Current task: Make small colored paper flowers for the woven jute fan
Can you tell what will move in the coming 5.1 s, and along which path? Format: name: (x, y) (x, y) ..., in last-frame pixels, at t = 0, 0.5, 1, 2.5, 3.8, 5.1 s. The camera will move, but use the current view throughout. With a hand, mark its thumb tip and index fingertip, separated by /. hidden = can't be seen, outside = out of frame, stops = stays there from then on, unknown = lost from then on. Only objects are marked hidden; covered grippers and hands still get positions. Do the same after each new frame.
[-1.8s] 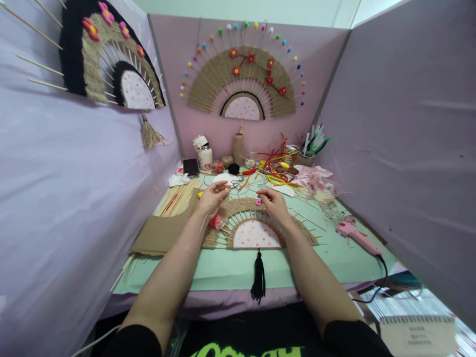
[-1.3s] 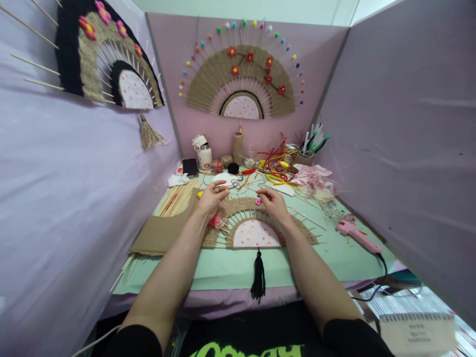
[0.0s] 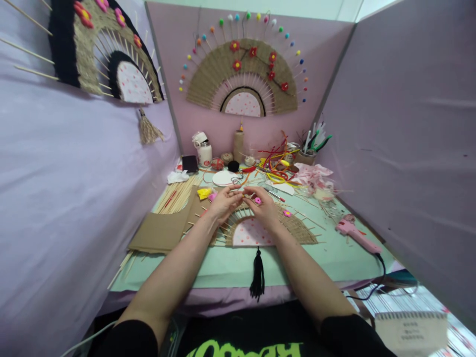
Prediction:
left hand: (244, 194)/(240, 187) (234, 183)/(232, 186) (230, 180)/(231, 185) (231, 180)/(232, 186) (221, 179)/(224, 181) (208, 200)/(219, 195)
right hand: (244, 197)/(242, 189) (259, 193)/(256, 189) (262, 198)/(256, 194) (261, 203)/(257, 201) (259, 204)/(255, 201) (244, 190)/(239, 197)

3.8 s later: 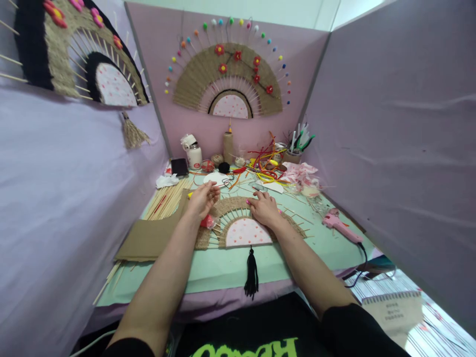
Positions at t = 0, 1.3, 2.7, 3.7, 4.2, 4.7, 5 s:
small plastic bag of red clay: (207, 222) (207, 222) (214, 201) (223, 197) stops
left hand: (212, 181)/(215, 183) (200, 203)/(211, 198) (210, 186)/(209, 179) (229, 199)/(231, 186) (227, 201)/(229, 183) stops
right hand: (250, 204)/(247, 202) (234, 191)/(230, 199) (227, 199)/(226, 202) (233, 195)/(229, 197) (230, 198)/(225, 195) (229, 200)/(226, 200) (228, 201)/(227, 202)

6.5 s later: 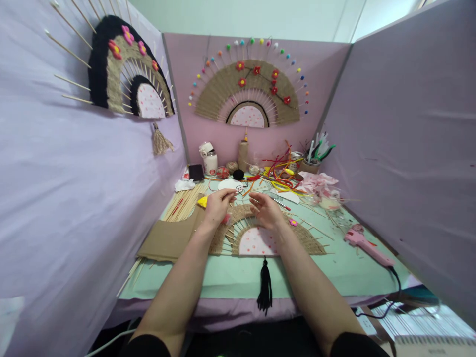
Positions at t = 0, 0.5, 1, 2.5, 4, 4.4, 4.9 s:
left hand: (234, 194)/(238, 192) (232, 187)/(231, 196) (238, 194)/(231, 194) (223, 197)/(224, 193) (232, 219)/(227, 217) (230, 220)/(226, 217) (229, 219)/(226, 209)
right hand: (258, 194)/(255, 194) (258, 195)/(256, 194) (254, 196)/(251, 197) (237, 214)/(234, 215) (237, 212)/(236, 214) (236, 212)/(235, 214) (239, 206)/(239, 208)

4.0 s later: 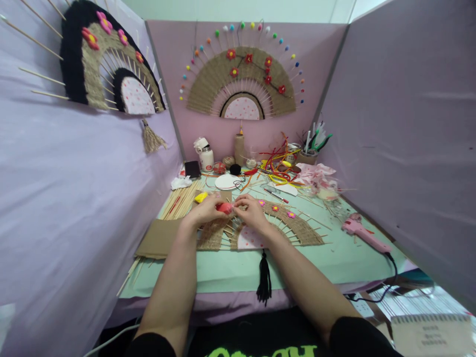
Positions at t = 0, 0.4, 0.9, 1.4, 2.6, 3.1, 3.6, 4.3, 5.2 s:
small pinch of red clay: hidden hidden hidden (235, 202) (237, 192) (234, 189) (232, 185) (230, 186) hidden
left hand: (229, 215)/(224, 213) (227, 216)/(223, 213) (225, 214)/(223, 205) (227, 182)/(236, 189) (236, 190)/(233, 191) (237, 192)/(231, 188) (231, 186)/(230, 183) (233, 188)/(227, 182) (217, 187)/(228, 184)
right hand: (234, 207)/(233, 209) (233, 207)/(232, 209) (236, 201)/(236, 203) (235, 202)/(234, 202) (245, 197)/(240, 194) stops

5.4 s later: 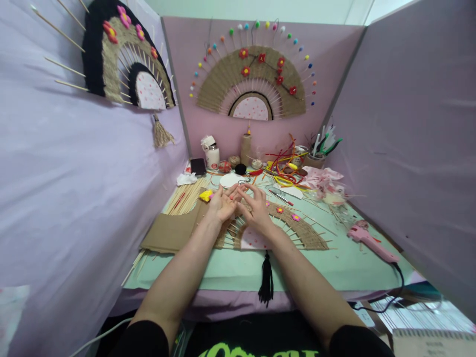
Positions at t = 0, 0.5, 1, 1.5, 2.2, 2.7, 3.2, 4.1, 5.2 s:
left hand: (223, 183)/(238, 182) (216, 180)/(240, 180) (216, 179)/(237, 178) (221, 184)/(239, 182) (220, 183)/(240, 181) (216, 182)/(237, 180) (222, 180)/(243, 182) (208, 176)/(220, 176) (209, 176)/(220, 176)
right hand: (239, 202)/(236, 191) (235, 207)/(231, 196) (236, 206)/(231, 196) (236, 206)/(230, 194) (235, 207)/(230, 199) (236, 206)/(232, 196) (241, 200)/(235, 196) (255, 198)/(250, 197) (263, 187)/(258, 186)

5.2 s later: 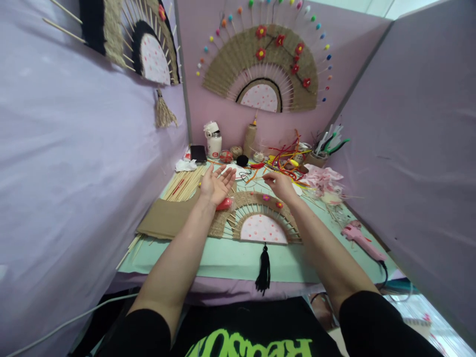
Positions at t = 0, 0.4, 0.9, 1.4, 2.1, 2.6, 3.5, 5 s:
right hand: (265, 181)/(260, 179) (254, 191)/(252, 191) (252, 192)/(250, 192) (259, 178)/(257, 179) (254, 186)/(250, 187) (251, 191)/(247, 192) (250, 193)/(246, 193) (251, 192)/(244, 188)

